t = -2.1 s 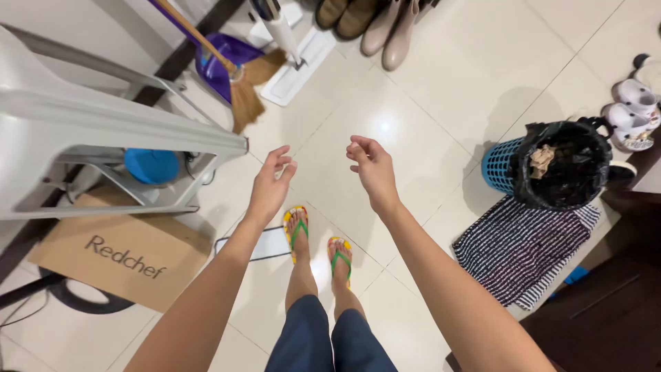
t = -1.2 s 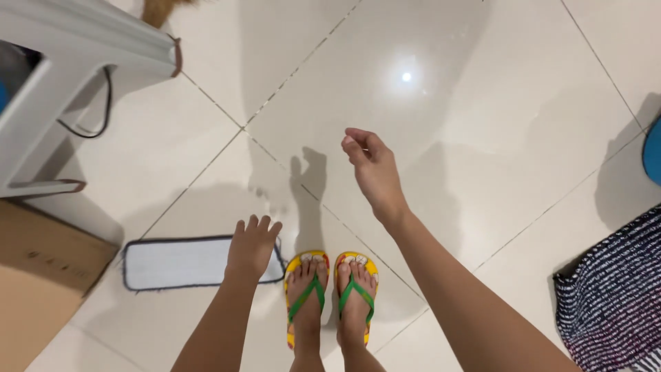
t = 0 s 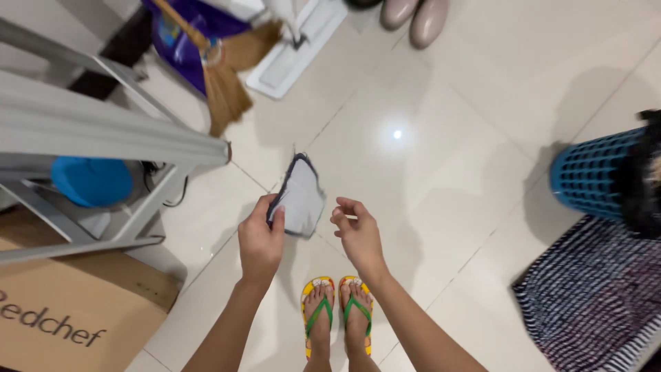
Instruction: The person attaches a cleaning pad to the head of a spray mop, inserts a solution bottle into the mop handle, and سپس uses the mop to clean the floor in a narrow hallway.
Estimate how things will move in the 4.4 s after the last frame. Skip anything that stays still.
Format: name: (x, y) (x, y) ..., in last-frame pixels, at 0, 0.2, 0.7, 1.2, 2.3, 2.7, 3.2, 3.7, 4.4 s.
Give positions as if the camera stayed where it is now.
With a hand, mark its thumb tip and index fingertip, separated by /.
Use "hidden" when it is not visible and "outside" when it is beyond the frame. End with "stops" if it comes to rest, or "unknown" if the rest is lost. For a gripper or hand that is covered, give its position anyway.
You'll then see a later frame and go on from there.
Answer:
white and gray mop pad: (299, 196) (293, 170) outside hidden hidden outside outside outside outside
white spray mop with steel pole: (289, 21) (289, 21) (289, 21) (289, 21) outside outside outside outside outside
left hand: (280, 209)/(277, 200) (269, 194)/(262, 184) (220, 59)/(226, 68) outside outside outside outside outside outside
right hand: (338, 213)/(338, 201) (337, 199)/(340, 180) (268, 69)/(275, 4) outside outside outside outside unknown

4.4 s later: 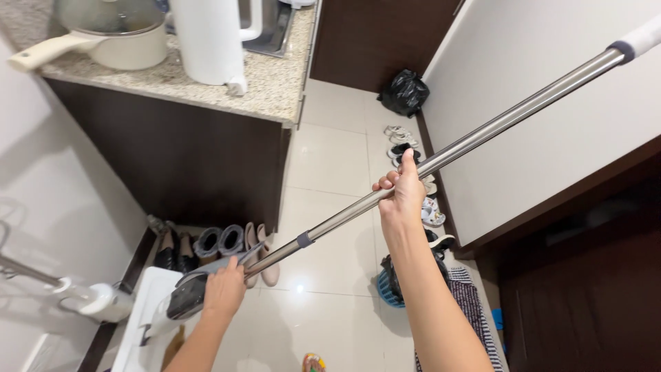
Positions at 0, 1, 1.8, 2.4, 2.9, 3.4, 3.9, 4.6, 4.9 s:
white and gray mop pad: (219, 267) (308, 229) (253, 215) (297, 228) (200, 160) (186, 169) (191, 183) (247, 178) (252, 176)
white spray mop with steel pole: (310, 236) (362, 229) (335, 236) (346, 264) (351, 256) (354, 261) (363, 268) (344, 252) (337, 248)
dark translucent solution bottle: (189, 297) (249, 261) (269, 242) (303, 260) (340, 254) (349, 261) (353, 271) (363, 273) (353, 269)
left hand: (241, 281)/(240, 275) (306, 264)/(296, 248) (245, 267)/(240, 233) (293, 281)/(286, 245) (156, 175)/(160, 152) (186, 224)/(128, 177) (206, 223)/(195, 188) (246, 203)/(243, 194) (249, 202)/(247, 194)
right hand: (411, 150)/(404, 172) (327, 252)/(330, 243) (346, 246)/(347, 234) (323, 281)/(310, 247) (354, 277)/(342, 244) (358, 285)/(350, 252) (359, 296)/(355, 261) (364, 295)/(365, 262) (344, 287)/(348, 245)

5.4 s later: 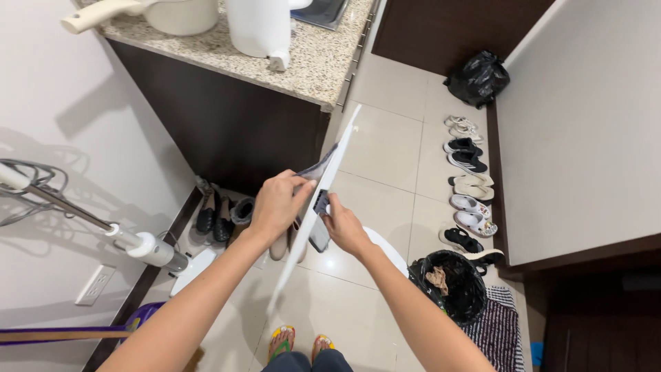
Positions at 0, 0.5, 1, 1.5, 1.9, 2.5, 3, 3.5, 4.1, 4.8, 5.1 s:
white and gray mop pad: (313, 176) (308, 190) (292, 202) (277, 146) (320, 186) (315, 189) (286, 190) (264, 177) (279, 202) (312, 210) (321, 215)
white spray mop with steel pole: (380, 248) (393, 246) (388, 232) (399, 245) (397, 246) (397, 248) (402, 248) (406, 252) (405, 242) stops
left hand: (310, 185)/(306, 184) (306, 189)/(293, 167) (266, 159)/(261, 154) (279, 180)/(276, 165) (311, 171)/(306, 182) (313, 172)/(309, 186) (267, 183)/(262, 184) (235, 171)/(230, 179) (274, 192)/(273, 176) (307, 210)/(304, 168) (313, 211)/(309, 168)
right hand: (324, 213)/(327, 196) (340, 216)/(333, 191) (354, 226)/(351, 215) (342, 221)/(340, 211) (339, 221)/(338, 212) (337, 224)/(330, 195) (333, 217)/(333, 201) (347, 207)/(345, 214) (349, 187)/(341, 192) (348, 209)/(347, 173) (341, 208)/(344, 172)

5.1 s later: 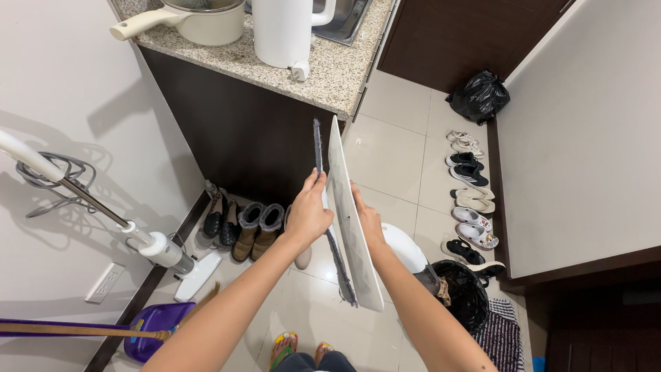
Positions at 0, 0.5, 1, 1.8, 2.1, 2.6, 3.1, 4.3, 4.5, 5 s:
white and gray mop pad: (329, 219) (339, 226) (341, 223) (331, 223) (324, 232) (332, 180) (343, 180) (328, 178) (315, 182) (345, 180)
white spray mop with steel pole: (405, 251) (401, 251) (399, 253) (399, 254) (397, 255) (400, 260) (403, 261) (378, 276) (379, 279) (372, 261)
dark translucent solution bottle: (428, 279) (425, 280) (423, 283) (422, 285) (421, 285) (425, 289) hidden (395, 310) stops
left hand: (322, 214)/(319, 174) (331, 215)/(328, 175) (335, 207)/(334, 169) (334, 210)/(328, 165) (333, 210)/(338, 177) (326, 210)/(315, 172) (333, 208)/(337, 181) (337, 217)/(328, 209) (334, 218)/(329, 218) (327, 209)/(329, 199)
right hand: (347, 214)/(352, 180) (347, 217)/(349, 181) (347, 219)/(348, 182) (349, 214)/(349, 183) (350, 216)/(350, 184) (347, 224)/(360, 187) (350, 238)/(357, 229) (352, 221)/(358, 207) (352, 221)/(357, 208) (356, 276)/(374, 233)

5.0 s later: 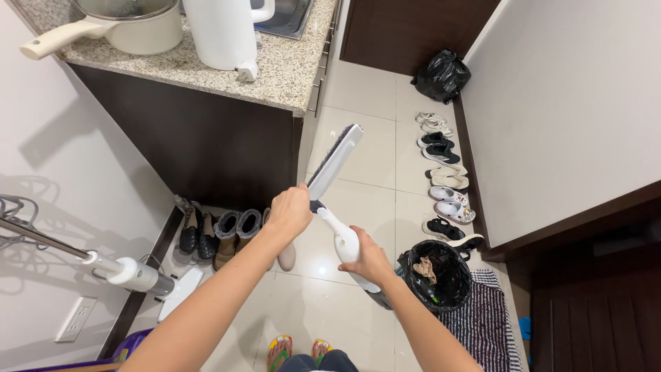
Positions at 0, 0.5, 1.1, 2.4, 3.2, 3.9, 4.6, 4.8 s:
white and gray mop pad: (315, 176) hidden hidden hidden (222, 261) (240, 250) (232, 203) (227, 194)
white spray mop with steel pole: (351, 253) (349, 253) (350, 268) (348, 271) (376, 275) (345, 270) (321, 267) (310, 265)
dark translucent solution bottle: (382, 298) hidden hidden (346, 271) (342, 260) (307, 254) (279, 248) (271, 243)
left hand: (300, 207)/(300, 197) (289, 194)/(290, 190) (316, 262)/(338, 231) (332, 276)/(347, 236) (319, 271)/(331, 246) (287, 240)/(252, 239) (275, 224)/(227, 247) (270, 223)/(218, 242)
right hand: (338, 270)/(351, 225) (349, 275)/(356, 233) (342, 285)/(343, 241) (347, 289)/(348, 255) (402, 293)/(402, 277) (355, 280)/(367, 278) (327, 277)/(334, 269) (317, 275)/(324, 271)

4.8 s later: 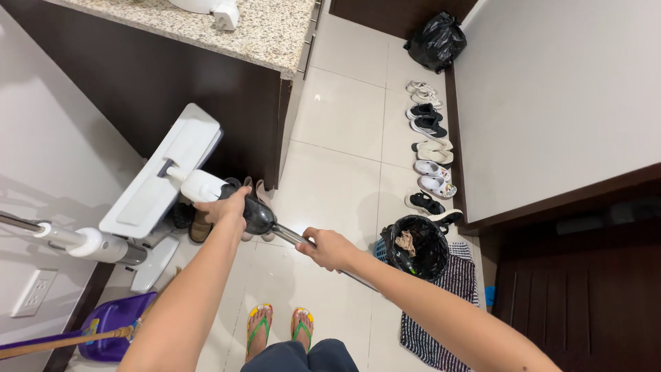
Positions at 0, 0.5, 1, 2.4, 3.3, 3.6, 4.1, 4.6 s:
white and gray mop pad: (203, 157) (191, 151) hidden hidden hidden hidden hidden hidden
white spray mop with steel pole: (291, 236) (270, 242) (242, 252) (248, 256) (254, 243) (279, 251) (328, 233) (356, 220)
dark translucent solution bottle: (251, 212) (222, 211) (190, 224) (211, 233) (207, 241) (210, 234) (243, 211) (266, 200)
left hand: (250, 190)/(194, 208) (219, 184)/(183, 206) (185, 195)/(180, 207) (201, 207)/(212, 212) (224, 255)/(192, 231) (227, 250)/(195, 224) (256, 233)/(231, 202) (271, 221)/(257, 187)
right hand: (298, 246)/(305, 242) (281, 236)/(268, 254) (245, 247)/(254, 266) (231, 246)/(229, 258) (258, 265)/(266, 267) (297, 277)/(300, 267) (346, 240)/(346, 241) (372, 220)/(368, 216)

